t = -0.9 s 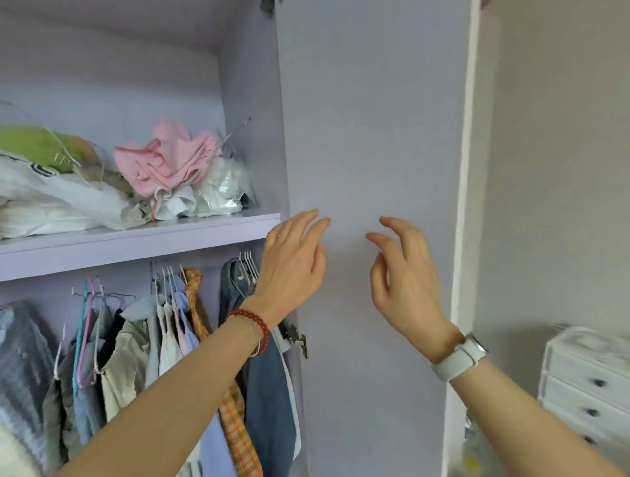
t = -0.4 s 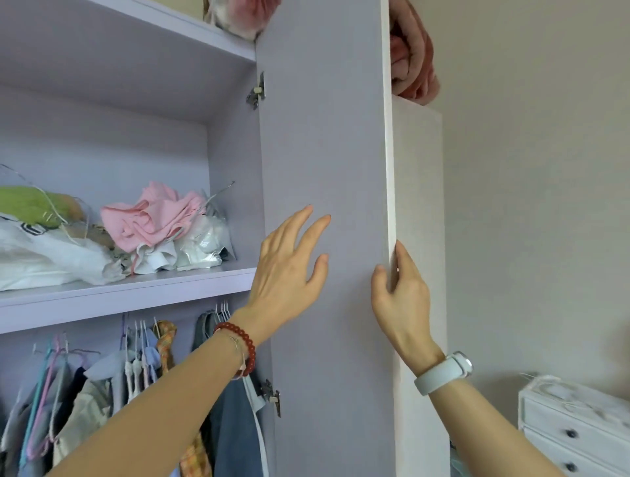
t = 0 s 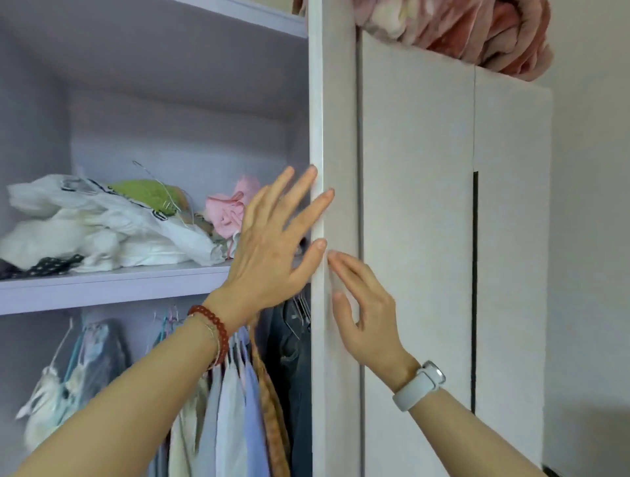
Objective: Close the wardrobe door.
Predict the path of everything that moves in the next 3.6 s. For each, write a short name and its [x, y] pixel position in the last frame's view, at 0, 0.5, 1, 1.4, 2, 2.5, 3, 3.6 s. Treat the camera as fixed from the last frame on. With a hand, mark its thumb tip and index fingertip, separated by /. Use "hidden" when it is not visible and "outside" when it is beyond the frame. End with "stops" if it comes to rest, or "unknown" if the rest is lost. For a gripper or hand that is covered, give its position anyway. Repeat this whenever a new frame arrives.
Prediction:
plain pale wood wardrobe door: [336, 246] [250, 228] [252, 223] [31, 401] stops
wardrobe door with long black handle: hidden outside outside outside outside outside [34, 329] [44, 296]
left hand: [321, 233]/[328, 188] [193, 252]/[187, 212] [179, 247]/[183, 222] [34, 291]/[41, 288] unknown
right hand: [337, 283]/[330, 251] [197, 307]/[203, 261] [210, 301]/[207, 275] [140, 343]/[127, 338] outside outside [146, 400]/[159, 350] [184, 356]/[180, 321]

